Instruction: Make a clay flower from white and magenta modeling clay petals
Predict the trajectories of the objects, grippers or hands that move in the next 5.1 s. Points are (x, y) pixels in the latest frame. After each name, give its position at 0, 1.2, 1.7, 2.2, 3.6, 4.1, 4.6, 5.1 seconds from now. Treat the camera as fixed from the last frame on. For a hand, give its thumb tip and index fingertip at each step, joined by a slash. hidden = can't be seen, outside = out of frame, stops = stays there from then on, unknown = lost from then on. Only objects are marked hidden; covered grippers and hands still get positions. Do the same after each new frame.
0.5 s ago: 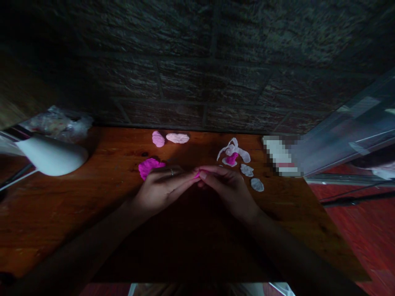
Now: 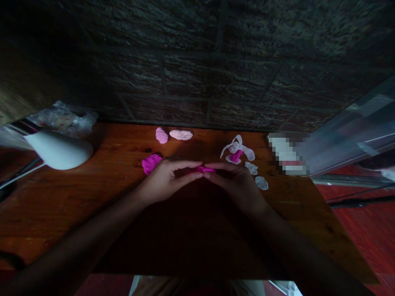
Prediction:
small magenta clay piece: (205, 170) (200, 179) (206, 179) (206, 164) (205, 173) (203, 173) (198, 166) (204, 177)
left hand: (201, 178)/(206, 168) (200, 183)/(204, 181) (200, 184)/(199, 187) (154, 159)/(157, 161) (189, 171)/(191, 157) (208, 183)/(211, 168) (201, 172)/(203, 165) (205, 180)/(207, 180)
right hand: (203, 177)/(202, 168) (199, 182)/(195, 174) (197, 182)/(194, 177) (211, 168)/(211, 160) (199, 184)/(198, 168) (203, 172)/(196, 175) (204, 174)/(199, 161) (203, 173)/(200, 171)

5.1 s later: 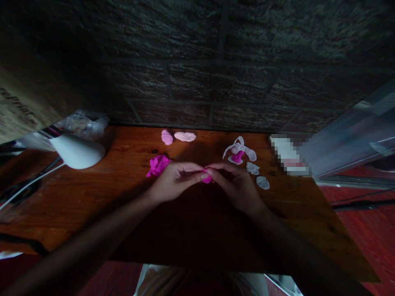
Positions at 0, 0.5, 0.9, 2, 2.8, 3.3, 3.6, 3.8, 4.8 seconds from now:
small magenta clay piece: (207, 176) (204, 174) (203, 173) (206, 171) (207, 165) (206, 163) (208, 164) (208, 164) (204, 170)
left hand: (208, 179)/(210, 179) (205, 173)/(207, 175) (207, 177)/(206, 184) (207, 175)/(207, 180) (205, 170)/(206, 171) (206, 174)/(208, 175) (206, 174)/(205, 178) (207, 172)/(205, 177) (205, 170)/(205, 171)

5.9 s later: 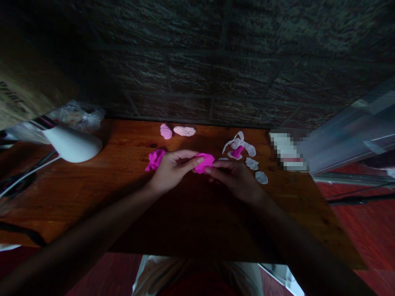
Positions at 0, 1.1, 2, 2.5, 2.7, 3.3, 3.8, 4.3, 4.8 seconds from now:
left hand: (204, 162)/(205, 157) (205, 165)/(203, 168) (210, 164)/(206, 168) (210, 165)/(207, 169) (210, 166)/(209, 167) (210, 163)/(204, 166) (208, 163)/(205, 167) stops
right hand: (203, 171)/(203, 176) (206, 165)/(203, 165) (203, 171)/(200, 167) (201, 174)/(200, 169) (200, 175)/(199, 167) (206, 165)/(205, 165) (203, 171)/(202, 171) (205, 169)/(205, 170) (206, 166)/(205, 168)

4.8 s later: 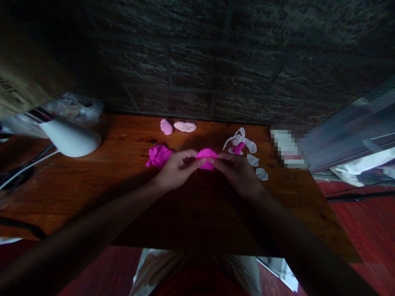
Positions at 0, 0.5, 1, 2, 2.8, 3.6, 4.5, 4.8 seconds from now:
right hand: (207, 161)/(206, 164) (207, 159)/(207, 164) (210, 157)/(206, 160) (210, 161)/(204, 160) (205, 165)/(208, 156) (205, 164)/(209, 149) (202, 168)/(204, 160) (208, 161)/(208, 154)

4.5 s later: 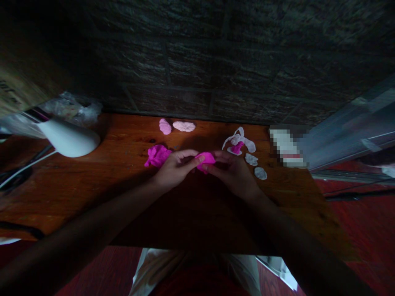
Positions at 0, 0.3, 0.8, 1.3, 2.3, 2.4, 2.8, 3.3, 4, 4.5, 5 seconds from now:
left hand: (210, 161)/(207, 164) (207, 160)/(208, 158) (205, 160)/(204, 155) (209, 164)/(206, 163) (206, 161)/(206, 152) (205, 160)/(205, 152) (207, 162)/(206, 156) (206, 156)/(206, 151) (209, 170)/(211, 164) (207, 170)/(216, 163) (204, 164)/(215, 155)
right hand: (201, 168)/(203, 159) (207, 161)/(206, 153) (209, 156)/(207, 154) (209, 156)/(205, 158) (205, 164)/(207, 153) (201, 168)/(202, 154) (202, 168)/(200, 157) (202, 170)/(199, 160) (208, 162)/(202, 160) (210, 160)/(209, 155) (211, 159)/(203, 162)

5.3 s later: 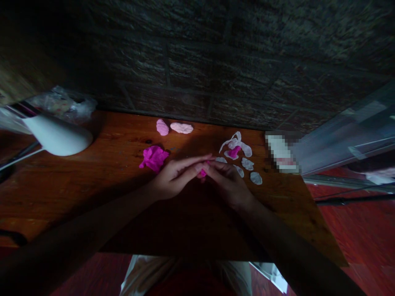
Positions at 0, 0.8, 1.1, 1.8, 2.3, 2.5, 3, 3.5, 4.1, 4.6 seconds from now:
small magenta clay piece: (202, 173) (203, 162) (207, 159) (203, 164) (203, 165) (205, 163) (201, 164) (202, 164) (203, 159) (205, 158)
left hand: (204, 169)/(214, 156) (204, 162)/(209, 154) (208, 168)/(211, 160) (205, 164)/(207, 169) (206, 166)/(206, 168) (208, 168)/(207, 168) (204, 164)/(203, 169) stops
right hand: (202, 167)/(197, 171) (204, 162)/(195, 162) (206, 163)/(202, 160) (206, 162)/(203, 159) (205, 162)/(203, 163) (206, 160)/(204, 160) (200, 169)/(197, 163) (200, 169)/(199, 162) (203, 165)/(201, 158) (203, 166)/(202, 157)

